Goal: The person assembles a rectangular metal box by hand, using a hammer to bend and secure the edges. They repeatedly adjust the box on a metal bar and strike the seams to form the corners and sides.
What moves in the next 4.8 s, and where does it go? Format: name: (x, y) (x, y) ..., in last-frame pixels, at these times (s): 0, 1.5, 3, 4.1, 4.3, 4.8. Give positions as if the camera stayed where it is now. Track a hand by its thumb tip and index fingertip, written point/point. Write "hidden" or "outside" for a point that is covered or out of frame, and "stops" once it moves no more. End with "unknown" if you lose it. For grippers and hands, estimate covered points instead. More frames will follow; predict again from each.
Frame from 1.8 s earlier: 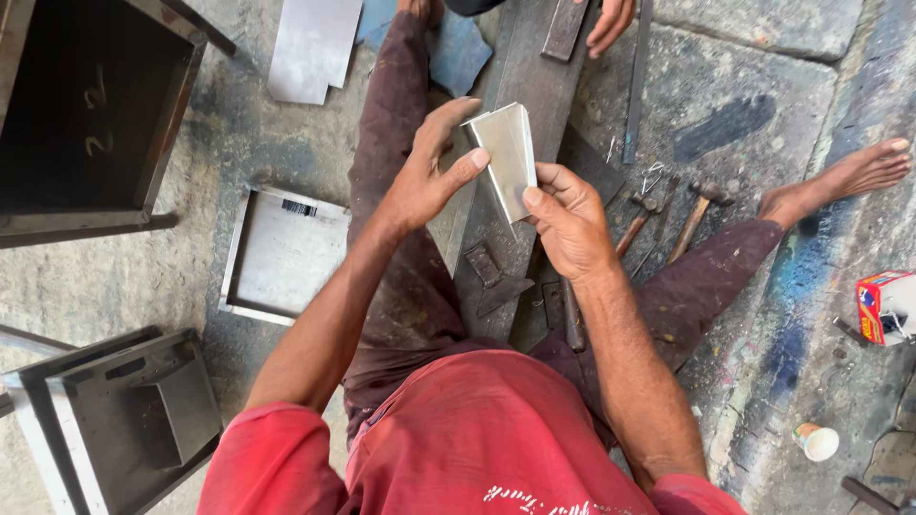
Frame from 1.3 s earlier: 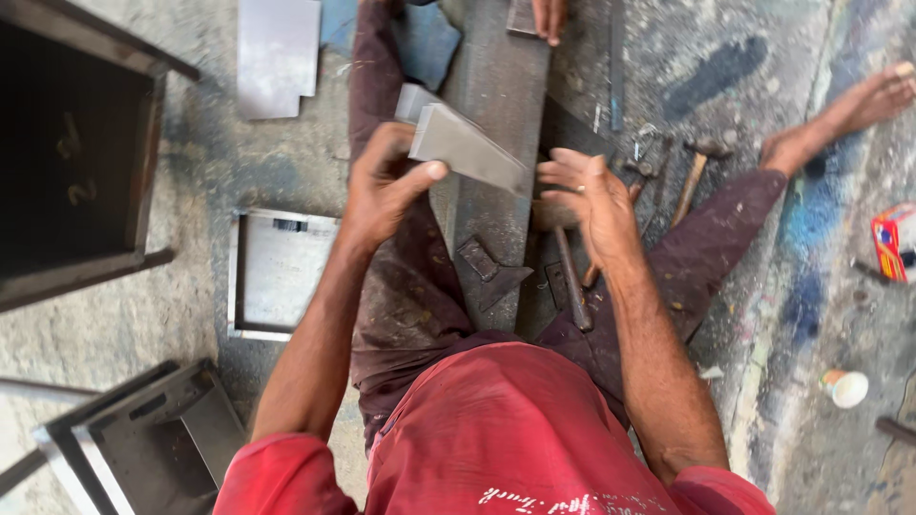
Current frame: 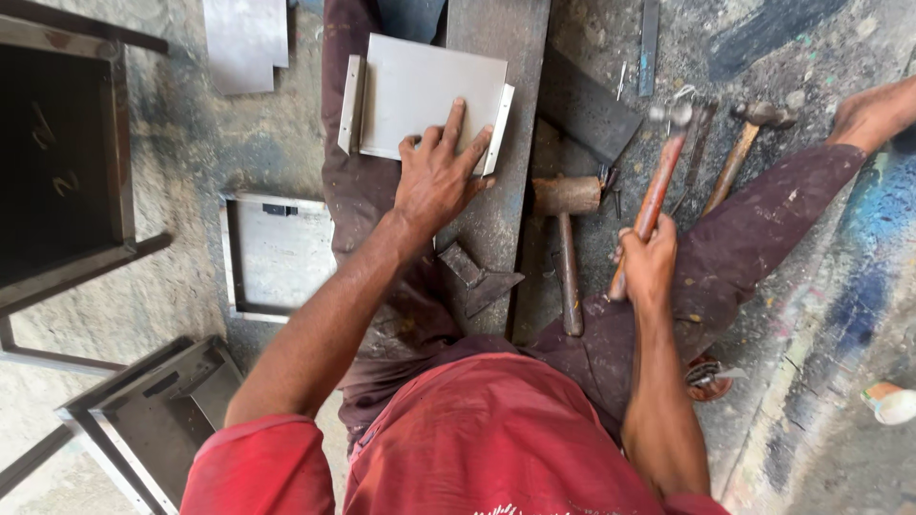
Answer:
red-handled ball-peen hammer: (654, 193) (560, 193) (564, 156) (560, 143) (560, 169) (546, 233)
right hand: (621, 221)/(638, 204) (586, 258)/(600, 218) (579, 222)/(593, 178) (586, 197)/(599, 144) (586, 227)/(601, 179) (577, 276)/(586, 233)

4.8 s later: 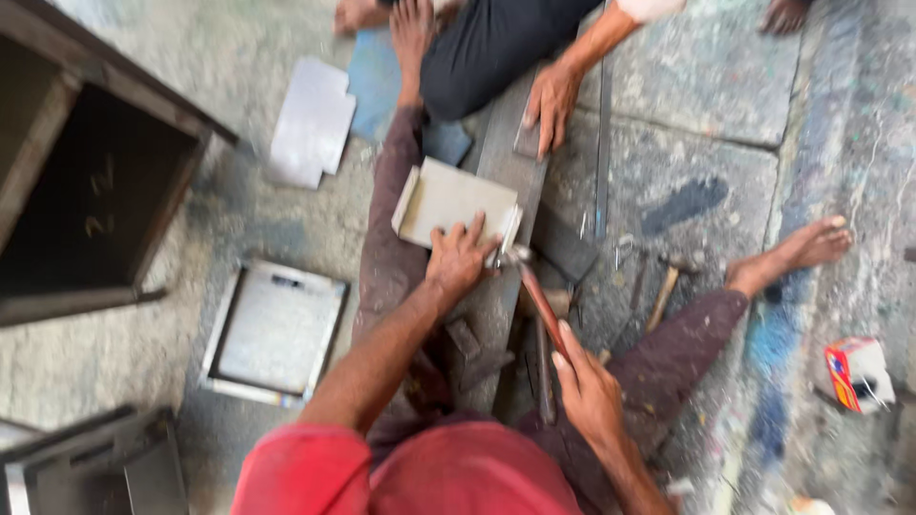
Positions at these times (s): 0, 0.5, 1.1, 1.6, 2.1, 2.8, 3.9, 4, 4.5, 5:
folded sheet metal box piece: (458, 206) (459, 206) (450, 188) (471, 230) (483, 216) (483, 206) stops
red-handled ball-peen hammer: (544, 310) (539, 308) (547, 380) (551, 385) (538, 373) (543, 376) (571, 271) (540, 252) (729, 315) (772, 276)
small dark steel block: (464, 340) (464, 340) (464, 340) (464, 340) (464, 340) (439, 317) (466, 219) (472, 219) (477, 218) (483, 207)
left hand: (495, 276)/(498, 237) (497, 273)/(501, 236) (438, 178)/(429, 185) (488, 214)/(474, 195) (500, 191)/(474, 167) (456, 310)/(452, 302) (487, 225)/(472, 222) (492, 227)/(474, 225) (496, 228)/(478, 227) (499, 217)/(481, 214)
right hand: (562, 354)/(570, 319) (557, 357)/(563, 320) (555, 422)/(557, 387) (555, 425)/(560, 394) (546, 416)/(550, 382) (547, 407)/(547, 377) (585, 340)/(600, 293) (560, 312)/(571, 265) (611, 318)/(599, 301) (628, 294)/(635, 258)

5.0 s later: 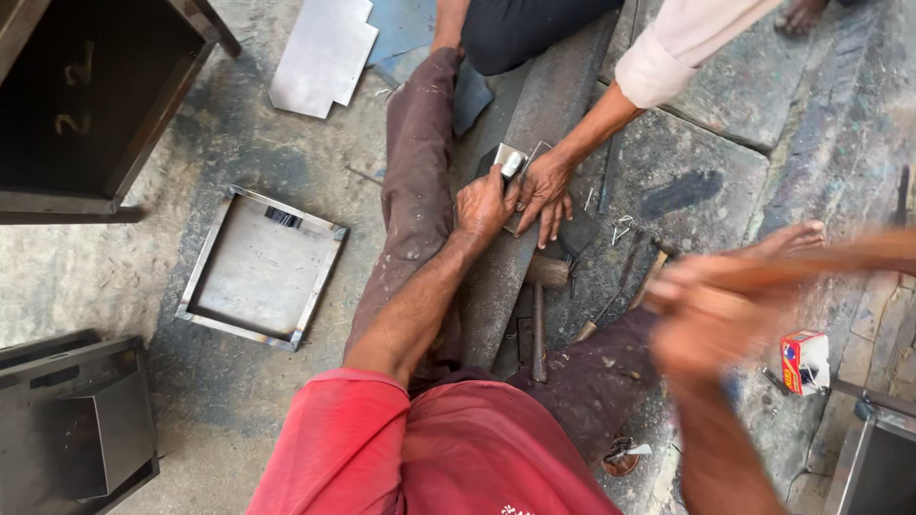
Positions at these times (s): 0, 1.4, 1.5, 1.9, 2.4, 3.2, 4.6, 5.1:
folded sheet metal box piece: (511, 159) (511, 159) (511, 159) (511, 159) (511, 159) (511, 159) (491, 170) (478, 168)
red-handled ball-peen hammer: (816, 262) (682, 153) (871, 203) (640, 190) (547, 297) (512, 380) (563, 343) (577, 292)
small dark steel block: (508, 169) (518, 151) (514, 156) (503, 178) (487, 186) (481, 291) stops
left hand: (519, 182)/(499, 176) (526, 161)/(506, 157) (523, 168)/(507, 160) (510, 190)/(495, 180) (497, 191)/(482, 189) (462, 218)/(456, 213) (526, 149)/(517, 145) (504, 134)/(496, 125)
right hand: (666, 267)/(681, 233) (688, 238)/(723, 190) (797, 261)/(836, 216) (659, 286)/(677, 241) (567, 349)/(573, 317) (545, 431)/(536, 422) (561, 385)/(556, 377) (565, 340)/(572, 329)

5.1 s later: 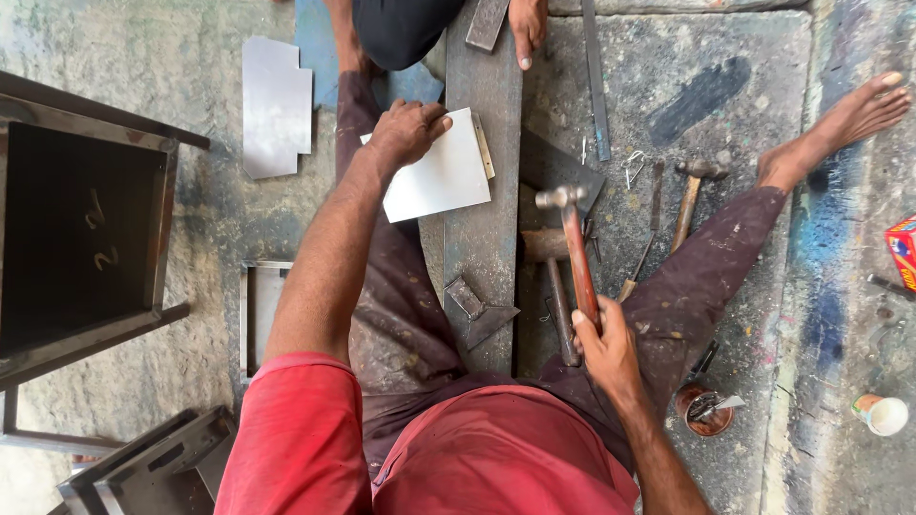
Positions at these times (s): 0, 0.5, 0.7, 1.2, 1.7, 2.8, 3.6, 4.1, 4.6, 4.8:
red-handled ball-peen hammer: (580, 260) (549, 209) (548, 210) (526, 157) (506, 144) (516, 149) (527, 171) (528, 196) (529, 212) (529, 208)
left hand: (450, 123)/(443, 115) (456, 152)/(439, 115) (455, 154)/(437, 118) (460, 151)/(439, 118) (465, 151)/(446, 117) (467, 138)/(450, 111) (473, 133)/(455, 108) stops
right hand: (578, 316)/(586, 301) (559, 266)/(571, 236) (560, 264)/(572, 234) (543, 214)/(550, 180) (530, 200)/(532, 166) (533, 208)/(537, 175) (538, 228)/(546, 196) (543, 244)/(549, 213) (546, 258)/(553, 228) (544, 259)/(549, 229)

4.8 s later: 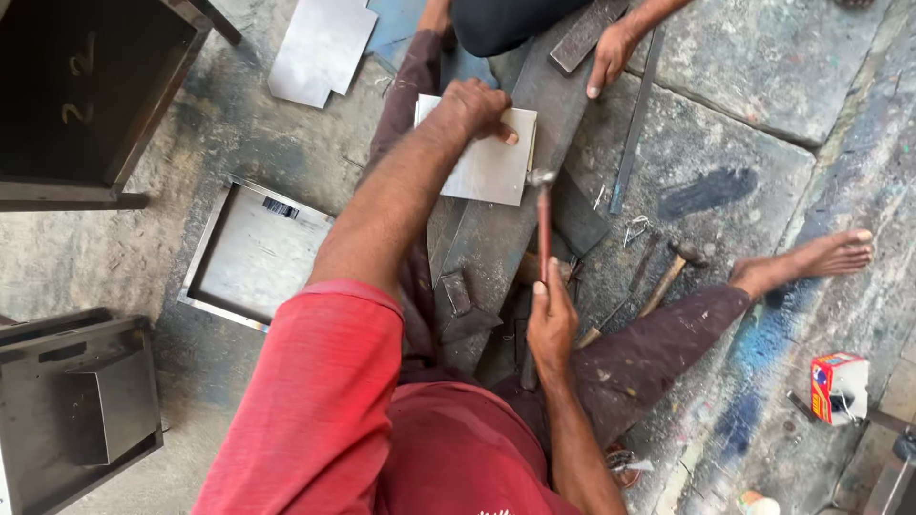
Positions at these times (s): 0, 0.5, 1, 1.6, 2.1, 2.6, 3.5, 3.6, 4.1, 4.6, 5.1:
folded sheet metal box piece: (481, 153) (477, 154) (470, 153) (515, 141) (499, 179) (510, 180) (505, 182) (505, 181) (508, 181) (516, 187) (512, 189)
red-handled ball-peen hammer: (544, 233) (545, 188) (562, 266) (504, 334) (511, 341) (610, 338) (596, 256) (620, 247) (642, 359) (626, 362) (620, 368)
left hand: (514, 143)/(502, 112) (508, 143)/(496, 115) (502, 144)/(484, 105) (508, 158)/(515, 146) (490, 239)/(506, 213) (538, 213)/(548, 181) (535, 208)/(541, 173) (536, 212)/(543, 176) (539, 212)/(545, 177) (546, 213)/(547, 179) (537, 208)/(546, 163)
right hand: (541, 284)/(554, 258) (544, 234)/(558, 208) (559, 307)/(566, 282) (509, 372)/(510, 344) (515, 374)/(515, 344) (608, 394)/(627, 361) (627, 306)/(623, 259) (639, 316)/(646, 273) (632, 408)/(654, 383) (613, 409)/(635, 385) (605, 411)/(627, 387)

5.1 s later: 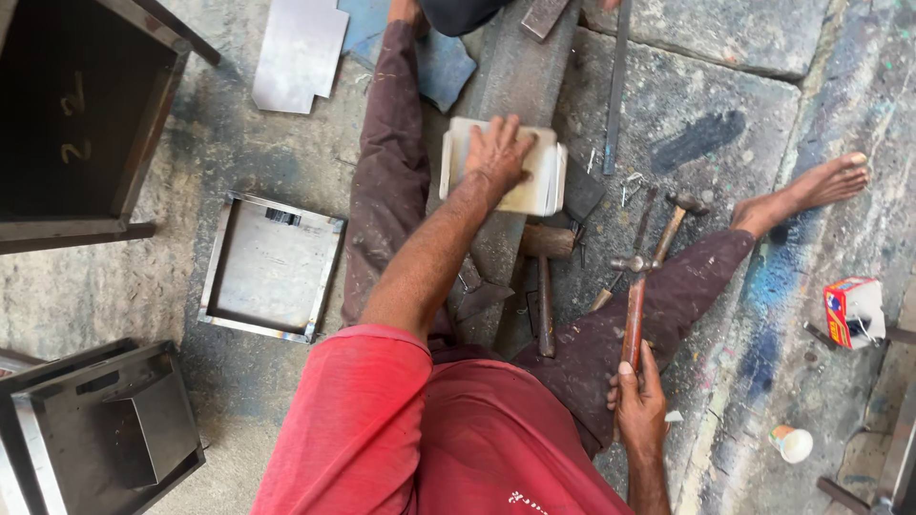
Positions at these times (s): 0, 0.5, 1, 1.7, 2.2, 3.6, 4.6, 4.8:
folded sheet metal box piece: (502, 166) (502, 183) (503, 185) (502, 191) stops
red-handled ball-peen hammer: (633, 323) (616, 275) (576, 230) (573, 245) (588, 256) (594, 265) (593, 230) (571, 193)
left hand: (529, 181)/(532, 135) (508, 168)/(445, 127) (510, 172)/(465, 161) (508, 176)/(466, 168) stops
right hand: (624, 367)/(642, 342) (619, 333)/(636, 298) (603, 290)/(606, 248) (593, 310)/(594, 265) (610, 316)/(615, 274) (606, 316)/(612, 284) (605, 275)/(616, 245) (589, 236)/(597, 212)

